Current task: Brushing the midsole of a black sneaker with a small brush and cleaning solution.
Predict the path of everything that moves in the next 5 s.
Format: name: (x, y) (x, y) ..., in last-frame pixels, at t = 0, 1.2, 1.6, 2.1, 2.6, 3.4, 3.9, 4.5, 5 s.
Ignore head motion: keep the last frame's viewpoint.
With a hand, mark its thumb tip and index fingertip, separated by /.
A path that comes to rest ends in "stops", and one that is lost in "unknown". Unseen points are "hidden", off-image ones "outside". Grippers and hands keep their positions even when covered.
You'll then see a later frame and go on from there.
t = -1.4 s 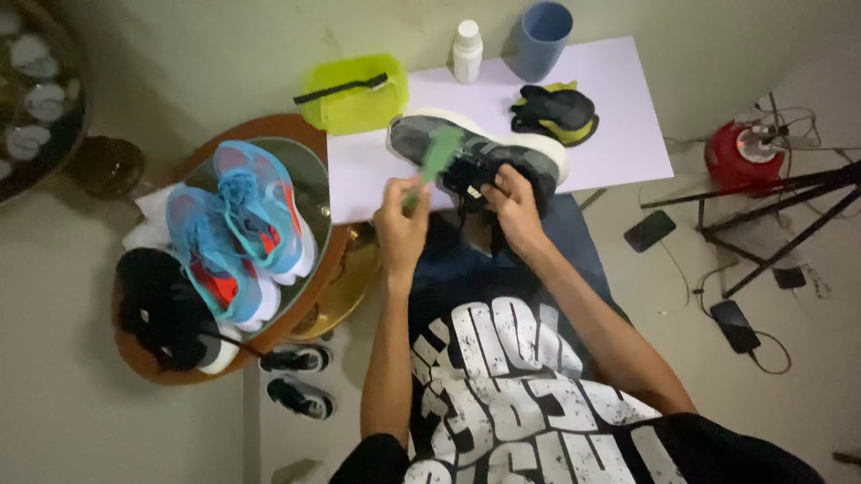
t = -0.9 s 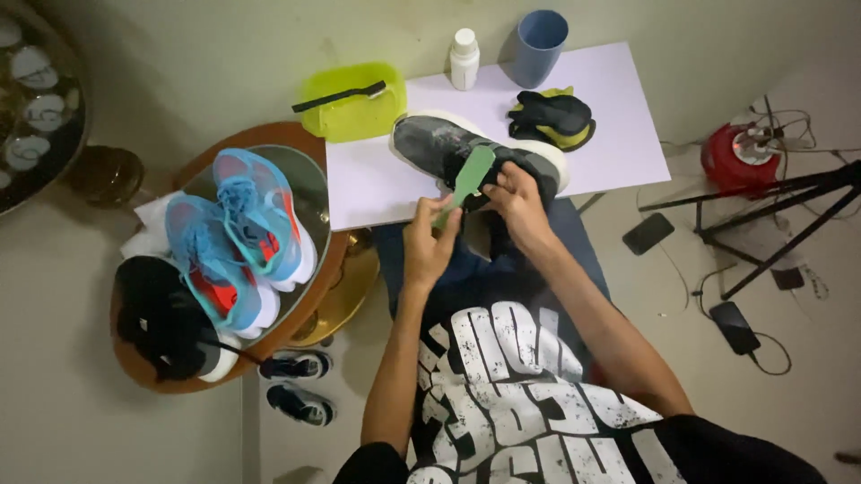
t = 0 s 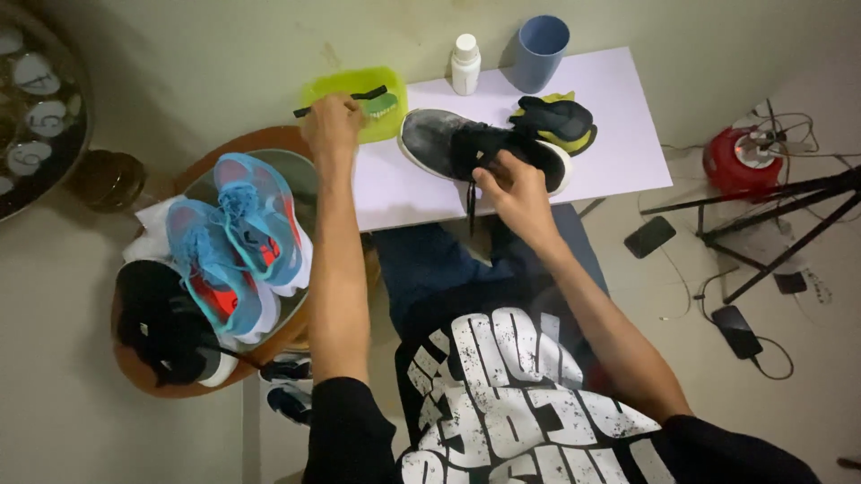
green cleaning brush: (366, 109) (349, 99) (358, 116) (381, 118) (462, 128) (457, 180) (446, 173) (436, 180) (446, 164)
black sneaker with white midsole: (484, 151) (484, 143) (467, 164) (464, 162) (469, 159) stops
left hand: (351, 106)/(356, 110) (336, 104)/(333, 102) (350, 137)/(346, 122) (379, 146)/(373, 120) (458, 161)/(455, 127) (450, 218)/(451, 184) (441, 210)/(439, 176) (431, 213)/(431, 183) (437, 198)/(441, 164)
right hand: (481, 173)/(483, 172) (504, 128)/(494, 138) (485, 142)/(478, 152) (473, 129)/(481, 135) (481, 127)/(489, 129) (483, 130)/(487, 135) (488, 128)/(491, 133) (489, 130)/(482, 136) (494, 133)/(487, 138)

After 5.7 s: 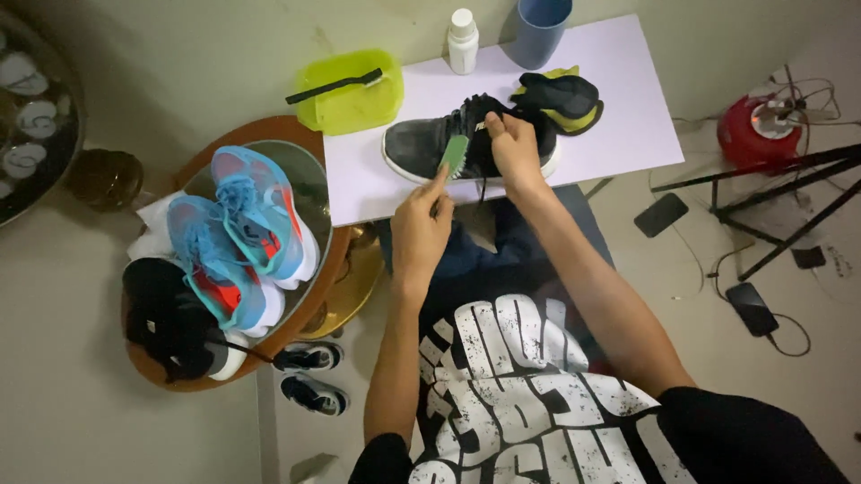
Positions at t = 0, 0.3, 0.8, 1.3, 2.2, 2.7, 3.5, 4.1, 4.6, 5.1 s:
green cleaning brush: (451, 164) (463, 95) (453, 126) (445, 129) (426, 124) (426, 139) (472, 113) (465, 123) (421, 92) (363, 94)
left hand: (441, 193)/(446, 160) (461, 112)/(461, 89) (456, 163)/(450, 127) (436, 162)/(437, 129) (422, 149)/(424, 125) (427, 177)/(426, 146) (468, 149)/(468, 113) (467, 166)/(464, 130) (427, 115)/(415, 99) (354, 84)/(349, 87)
right hand: (490, 111)/(491, 115) (487, 122)/(494, 123) (485, 118)/(491, 121) (488, 121)/(488, 120) (492, 135)/(490, 128) (491, 118)/(498, 117) (495, 114)/(494, 117) (499, 120)/(496, 117) stops

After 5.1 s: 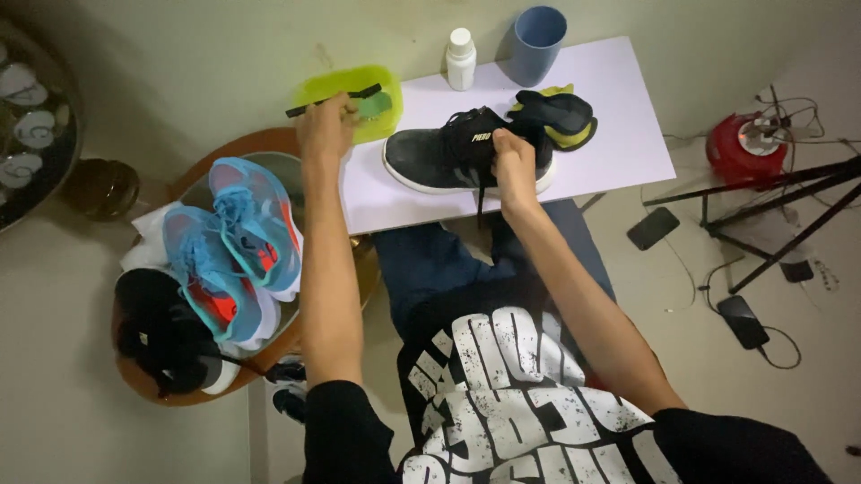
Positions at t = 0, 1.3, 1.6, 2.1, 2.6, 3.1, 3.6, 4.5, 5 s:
green cleaning brush: (365, 108) (355, 113) (468, 145) (478, 124) (467, 122) (467, 133) (472, 145) (464, 137) (480, 141)
left hand: (356, 97)/(351, 101) (355, 142)/(344, 120) (457, 178)/(460, 146) (476, 162)/(475, 128) (464, 159)/(466, 128) (467, 173)/(466, 138) (472, 190)/(470, 154) (467, 181)/(469, 146) (481, 175)/(488, 138)
right hand: (499, 135)/(498, 132) (496, 134)/(497, 131) (498, 131)/(493, 133) (498, 142)/(489, 145) (498, 133)/(493, 131) (502, 128)/(499, 122) (496, 125)/(481, 128) (496, 130)/(488, 126) (502, 137)/(489, 139)

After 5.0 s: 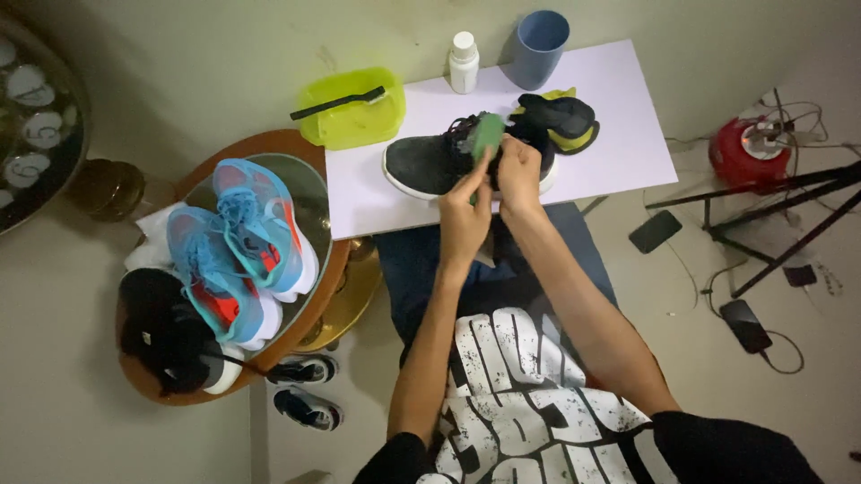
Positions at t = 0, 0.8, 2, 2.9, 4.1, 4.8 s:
green cleaning brush: (484, 145) (450, 148) (474, 162) (435, 153) (474, 130) (459, 139)
left hand: (485, 179)/(492, 143) (433, 173)/(434, 142) (452, 144)/(455, 151) (415, 141)/(419, 147) (463, 142)/(455, 142) (446, 149)/(436, 148)
right hand: (506, 142)/(493, 143) (498, 135)/(489, 152) (493, 135)/(494, 151) (490, 136)/(492, 134) (489, 145)/(485, 154) (488, 151)/(485, 164)

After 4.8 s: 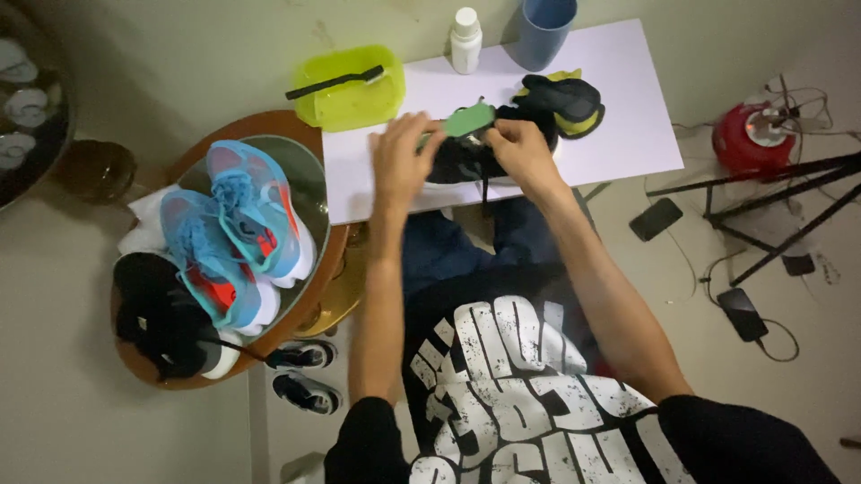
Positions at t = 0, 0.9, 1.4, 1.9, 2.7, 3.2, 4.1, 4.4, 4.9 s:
green cleaning brush: (460, 124) (359, 91) (349, 81) (406, 108) (471, 139) (464, 156) (457, 132) (465, 139) (479, 141)
left hand: (447, 135)/(436, 133) (346, 102)/(345, 99) (339, 92)/(339, 91) (399, 126)/(394, 114) (467, 156)/(458, 154) (460, 173)/(453, 169) (458, 157)/(449, 159) (455, 162)/(452, 161) (473, 161)/(467, 161)
right hand: (490, 137)/(487, 150) (489, 145)/(480, 151) (483, 128)/(503, 146) (493, 123)/(489, 120) (497, 112)/(487, 116) (497, 110)/(483, 117) (520, 85)/(461, 106) (534, 76)/(461, 99) (521, 109)/(501, 111)

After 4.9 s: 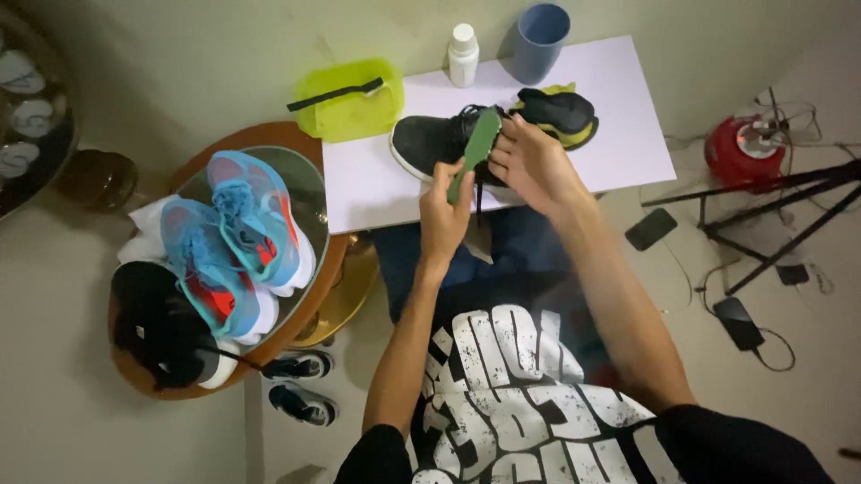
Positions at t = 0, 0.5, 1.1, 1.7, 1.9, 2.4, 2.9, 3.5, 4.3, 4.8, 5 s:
green cleaning brush: (475, 151) (458, 147) (477, 132) (432, 143) (465, 147) (435, 148) (417, 140) (424, 140) (439, 166) (436, 164) (470, 166)
left hand: (469, 170)/(464, 170) (455, 164)/(453, 162) (473, 156)/(467, 155) (431, 161)/(423, 160) (463, 170)/(456, 169) (432, 163)/(426, 162) (416, 156)/(413, 154) (420, 153)/(417, 153) (445, 193)/(437, 188) (439, 188)/(431, 181) (472, 193)/(463, 188)
right hand: (516, 119)/(496, 122) (514, 124)/(485, 118) (515, 122)/(495, 123) (507, 131)/(490, 101) (508, 131)/(492, 100) (490, 132)/(488, 117) (485, 140)/(472, 139) (480, 169)/(475, 185) (489, 133)/(481, 146) (493, 147)/(502, 145) (500, 147)/(507, 155)

